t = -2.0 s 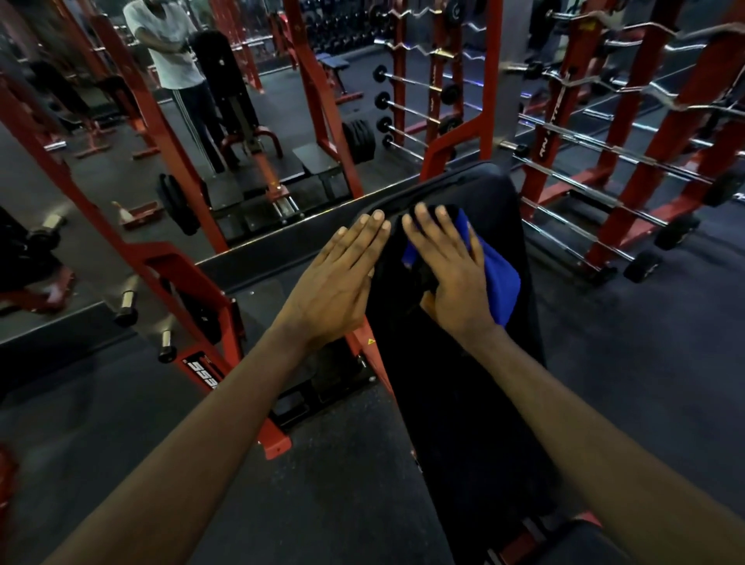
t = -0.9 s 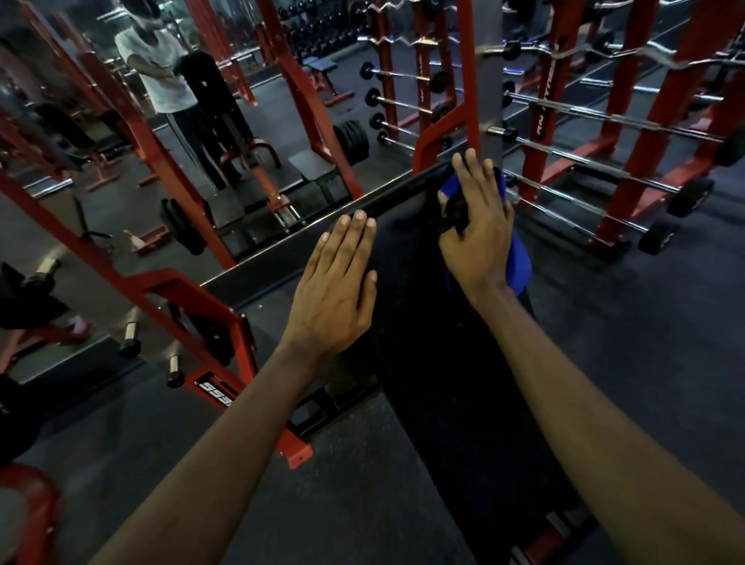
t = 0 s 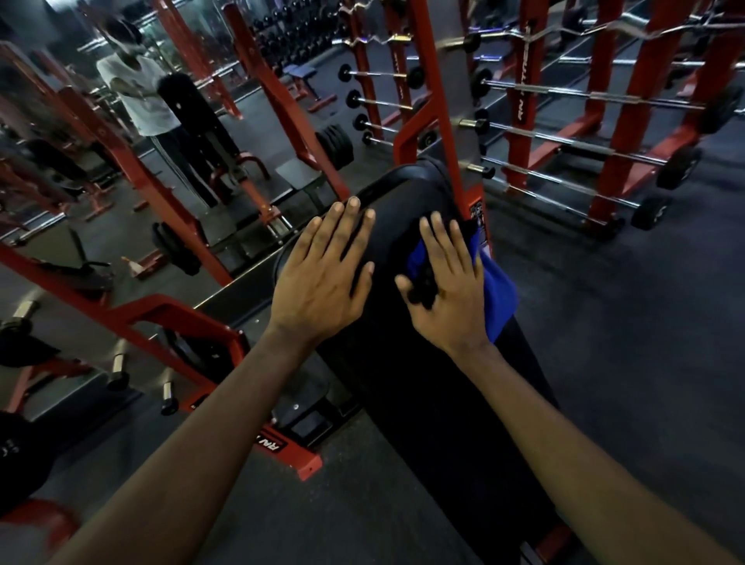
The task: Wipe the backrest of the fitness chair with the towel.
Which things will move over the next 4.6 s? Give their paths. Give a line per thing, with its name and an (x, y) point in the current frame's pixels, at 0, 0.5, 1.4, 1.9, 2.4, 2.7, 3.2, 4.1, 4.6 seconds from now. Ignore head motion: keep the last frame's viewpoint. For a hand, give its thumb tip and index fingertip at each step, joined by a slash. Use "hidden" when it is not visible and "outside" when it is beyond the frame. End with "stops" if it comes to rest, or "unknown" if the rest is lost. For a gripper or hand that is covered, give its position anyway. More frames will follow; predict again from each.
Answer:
blue and black towel: (487, 285) (479, 270) (509, 341) (490, 306) (480, 337) (500, 332) (497, 299) (521, 328) (529, 319)
left hand: (365, 259)/(359, 209) (368, 263)/(360, 209) (369, 265)/(363, 215) (369, 265)/(362, 215) (369, 265)/(363, 215) (368, 266)/(365, 218) (370, 266)/(369, 220) (435, 253)/(442, 204) (436, 254)/(439, 202)
right hand: (405, 273)/(432, 223) (417, 255)/(421, 202) (461, 306)/(487, 278) (425, 283)/(441, 246) (424, 296)/(442, 265) (458, 293)/(478, 265) (449, 259)/(469, 232) (465, 274)/(484, 247) (471, 279)/(489, 251)

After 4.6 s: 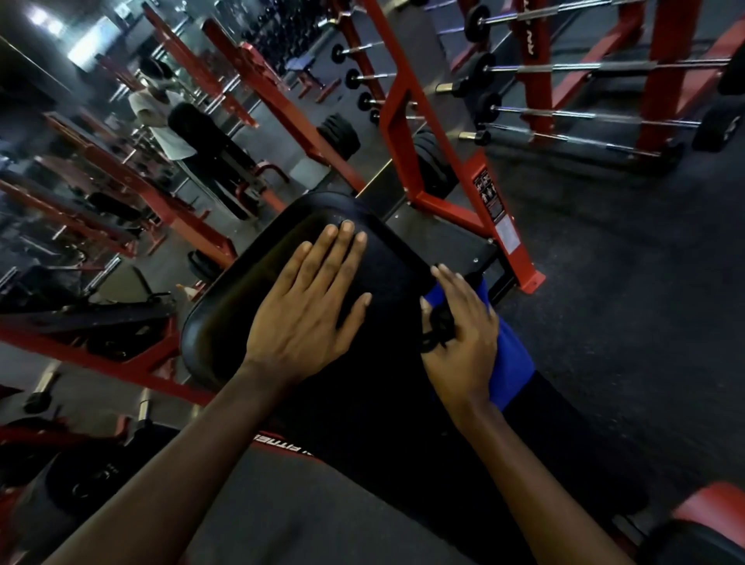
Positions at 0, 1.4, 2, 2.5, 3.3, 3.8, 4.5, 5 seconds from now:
blue and black towel: (498, 347) (531, 434) (550, 447) (555, 451) (545, 473) (482, 518) (422, 490) (425, 430)
left hand: (363, 291)/(351, 230) (442, 354)/(456, 313) (447, 360)/(458, 312) (450, 363)/(460, 312) (450, 364)/(461, 315) (448, 364)/(460, 315) (348, 367)/(357, 316) (288, 399)/(285, 346)
right hand: (422, 305)/(438, 268) (476, 386)/(501, 355) (510, 397)/(533, 373) (516, 397)/(539, 373) (501, 412)/(526, 390) (437, 459)/(467, 432) (376, 437)/(392, 403) (369, 371)/(387, 338)

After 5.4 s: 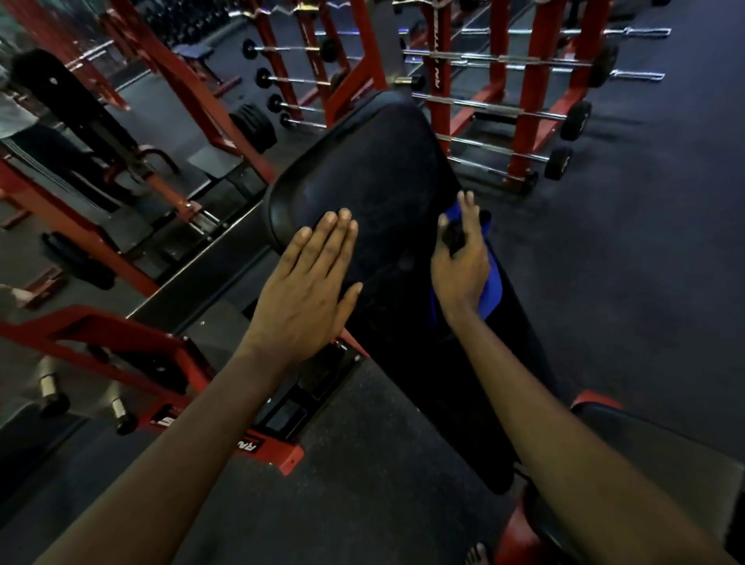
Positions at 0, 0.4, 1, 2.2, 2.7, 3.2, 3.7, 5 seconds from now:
blue and black towel: (480, 270) (433, 291) (455, 311) (463, 349) (495, 327) (479, 307) (503, 322) (498, 421)
left hand: (355, 276)/(344, 218) (344, 269)/(344, 217) (342, 269)/(345, 217) (377, 309)/(382, 268) (387, 340)/(386, 298) (388, 340)/(390, 300) (411, 348)/(409, 312) (432, 355)/(440, 321)
right hand: (441, 222)/(459, 200) (371, 266)/(384, 225) (405, 267)/(427, 239) (404, 346)/(413, 301) (448, 304)/(466, 267) (420, 298)/(430, 257) (459, 293)/(477, 270) (458, 424)/(471, 371)

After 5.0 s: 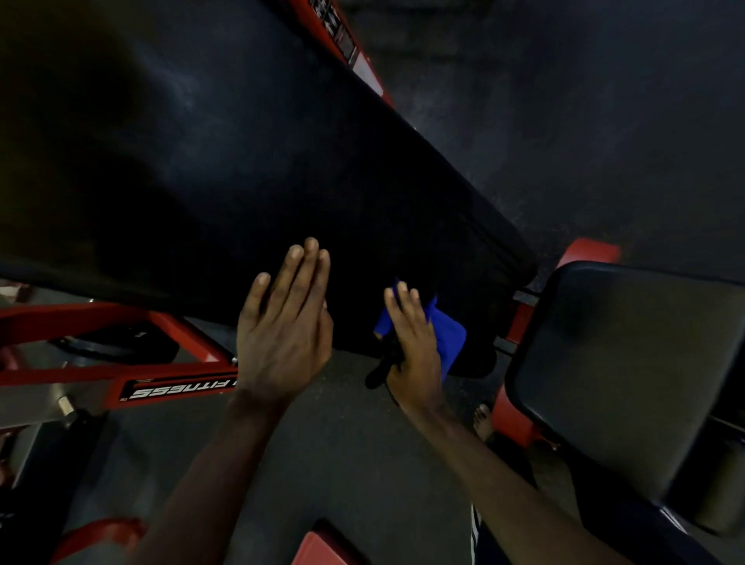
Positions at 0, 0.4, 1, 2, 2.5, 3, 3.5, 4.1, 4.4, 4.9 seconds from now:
blue and black towel: (438, 338) (437, 349) (452, 355) (492, 273) (488, 246) (498, 251) (505, 243) (507, 245) (515, 274) (513, 282)
left hand: (315, 294)/(311, 245) (316, 295)/(313, 246) (383, 297)/(390, 256) (400, 297)/(403, 255) (397, 296)/(400, 255) (425, 246)/(431, 204) (443, 229)/(448, 186) (453, 229)/(459, 182) (455, 229)/(460, 182) (454, 234)/(461, 190)
right hand: (394, 350)/(393, 288) (393, 349)/(405, 295) (404, 341)/(422, 301) (449, 250)/(472, 212) (442, 231)/(463, 181) (453, 235)/(473, 188) (461, 213)/(473, 178) (468, 209)/(479, 184) (492, 236)/(509, 218) (483, 250)/(502, 226)

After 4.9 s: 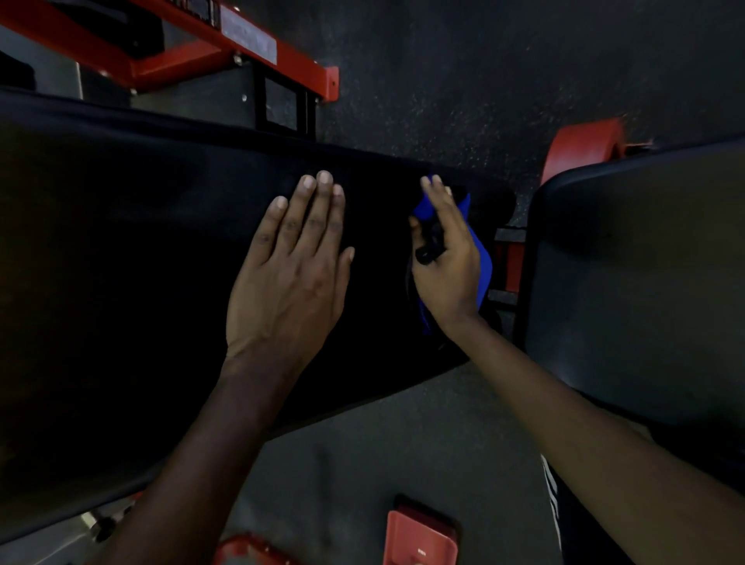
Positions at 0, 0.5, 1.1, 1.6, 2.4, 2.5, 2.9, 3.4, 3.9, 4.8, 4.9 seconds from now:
blue and black towel: (468, 254) (476, 237) (492, 239) (483, 227) (498, 230) (491, 220) (482, 224) (478, 256) (483, 247) (496, 258) (499, 230)
left hand: (345, 240)/(326, 175) (347, 242)/(328, 177) (349, 242)/(328, 178) (407, 216)/(397, 164) (415, 221)/(408, 164) (414, 221)/(407, 164) (422, 222)/(414, 162) (435, 241)/(436, 187) (440, 247)/(442, 187) (467, 250)/(474, 190) (465, 249)/(473, 191)
right hand: (414, 227)/(429, 183) (432, 202)/(448, 160) (453, 187)/(470, 162) (439, 199)/(454, 151) (437, 182)/(446, 159) (431, 175)/(439, 153) (476, 173)/(490, 168) (460, 259)/(484, 233) (478, 222)/(502, 205) (486, 214)/(505, 211) (493, 188)/(511, 188)

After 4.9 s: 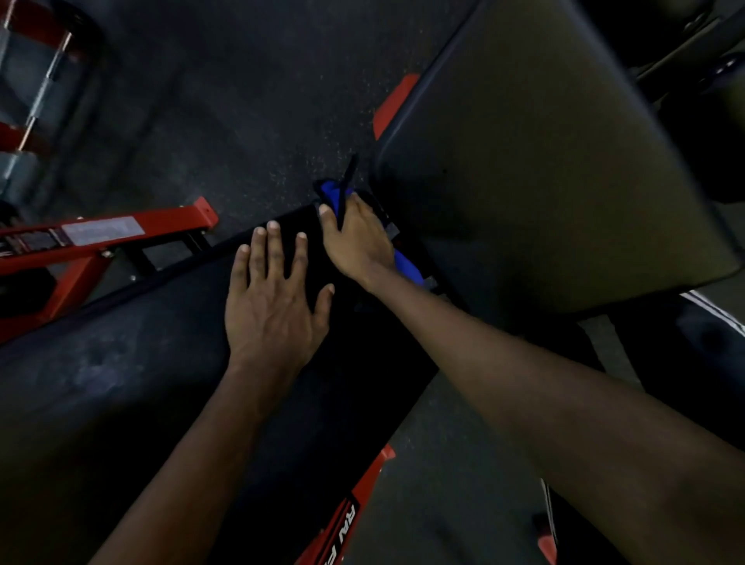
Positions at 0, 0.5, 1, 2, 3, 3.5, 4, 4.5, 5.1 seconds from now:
blue and black towel: (367, 233) (412, 316) (435, 366) (408, 309) (387, 320) (384, 368) (369, 396) (254, 309) (215, 393)
left hand: (329, 279)/(296, 226) (331, 277)/(299, 228) (332, 280)/(304, 229) (330, 278)/(304, 225) (280, 288)/(247, 241) (270, 311)/(235, 257) (233, 337)/(192, 279) (75, 422)/(18, 355) outside
right hand: (324, 206)/(350, 192) (368, 292)/(387, 262) (417, 358)/(429, 335) (356, 283)/(377, 258) (322, 306)/(348, 267) (364, 343)/(400, 299) (340, 360)/(364, 368) (212, 396)/(256, 317) (157, 419)/(152, 346)

